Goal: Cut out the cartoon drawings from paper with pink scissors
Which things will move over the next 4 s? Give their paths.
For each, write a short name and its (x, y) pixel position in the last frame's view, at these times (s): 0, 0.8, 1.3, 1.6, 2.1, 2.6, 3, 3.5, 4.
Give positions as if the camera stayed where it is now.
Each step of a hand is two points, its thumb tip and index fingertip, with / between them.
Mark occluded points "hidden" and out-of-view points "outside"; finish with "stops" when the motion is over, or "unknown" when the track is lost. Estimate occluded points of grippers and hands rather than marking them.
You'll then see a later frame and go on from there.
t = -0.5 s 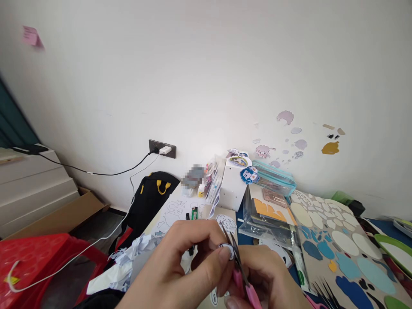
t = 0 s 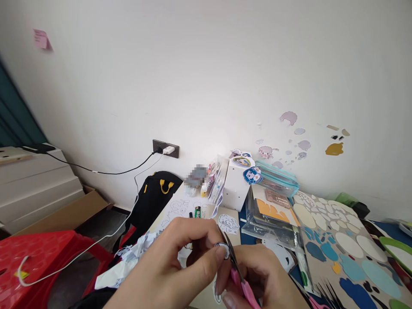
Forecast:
pink-handled scissors: hidden (196, 263) (191, 262) (193, 261) (197, 259) (211, 249) (212, 247) (214, 247) (224, 237)
small white paper piece with a cartoon drawing: (223, 250) (173, 230) (180, 243) (172, 233) (195, 234) (180, 211) (171, 210) (161, 207) (199, 234)
left hand: (219, 247)/(218, 269) (177, 233)/(174, 253) (176, 243)/(176, 259) (168, 238)/(171, 245) (192, 225)/(194, 241) (185, 214)/(181, 229) (174, 211)/(165, 229) (163, 206)/(157, 221) (196, 231)/(190, 253)

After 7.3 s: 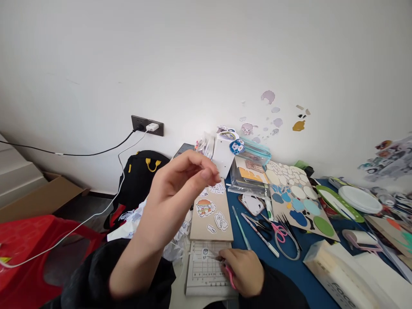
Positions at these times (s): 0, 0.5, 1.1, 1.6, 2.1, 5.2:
pink-handled scissors: (229, 271) (243, 241) (242, 176) (232, 193) (234, 197) (236, 202)
small white paper piece with a cartoon drawing: hidden hidden (220, 161) (220, 162) (227, 167) (224, 176)
left hand: (211, 170)/(219, 179) (213, 169)/(218, 178) (222, 158)/(221, 173) (220, 162)/(217, 179) (227, 170)/(226, 187) (224, 180)/(222, 197)
right hand: (217, 265)/(219, 261) (231, 229)/(231, 228) (230, 170)/(234, 172) (216, 204)/(220, 198) (217, 209)/(221, 202) (226, 206)/(229, 213)

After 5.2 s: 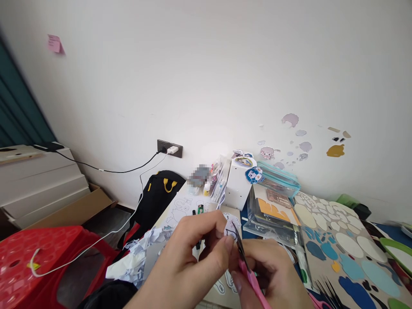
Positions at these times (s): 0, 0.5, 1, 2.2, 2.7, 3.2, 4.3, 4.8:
pink-handled scissors: (247, 270) (248, 271) (248, 272) (254, 243) (224, 261) (236, 257) (249, 251) (291, 217)
small white paper piece with a cartoon drawing: (230, 229) (229, 231) (227, 234) (241, 205) hidden hidden (245, 217) (285, 181)
left hand: (229, 236)/(225, 263) (228, 235)/(222, 263) (227, 239)/(221, 274) (215, 228)/(215, 239) (199, 301)/(218, 272) (211, 271)/(221, 273) (215, 224)/(214, 230) unknown

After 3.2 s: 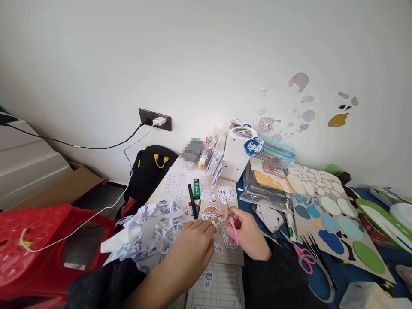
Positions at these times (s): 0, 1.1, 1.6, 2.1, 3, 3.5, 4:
pink-handled scissors: (232, 225) (248, 221) (304, 189) (301, 205) (266, 228) (268, 234) hidden
small white paper piece with a cartoon drawing: hidden (244, 190) (302, 149) (285, 166) (269, 199) (282, 223) (279, 226)
left hand: (209, 239)/(218, 239) (213, 199)/(212, 204) unknown
right hand: (217, 221)/(219, 223) (232, 209)/(229, 212) (286, 188)/(290, 189) (284, 213)/(288, 214) (236, 229)/(254, 239) (238, 250)/(241, 253) unknown

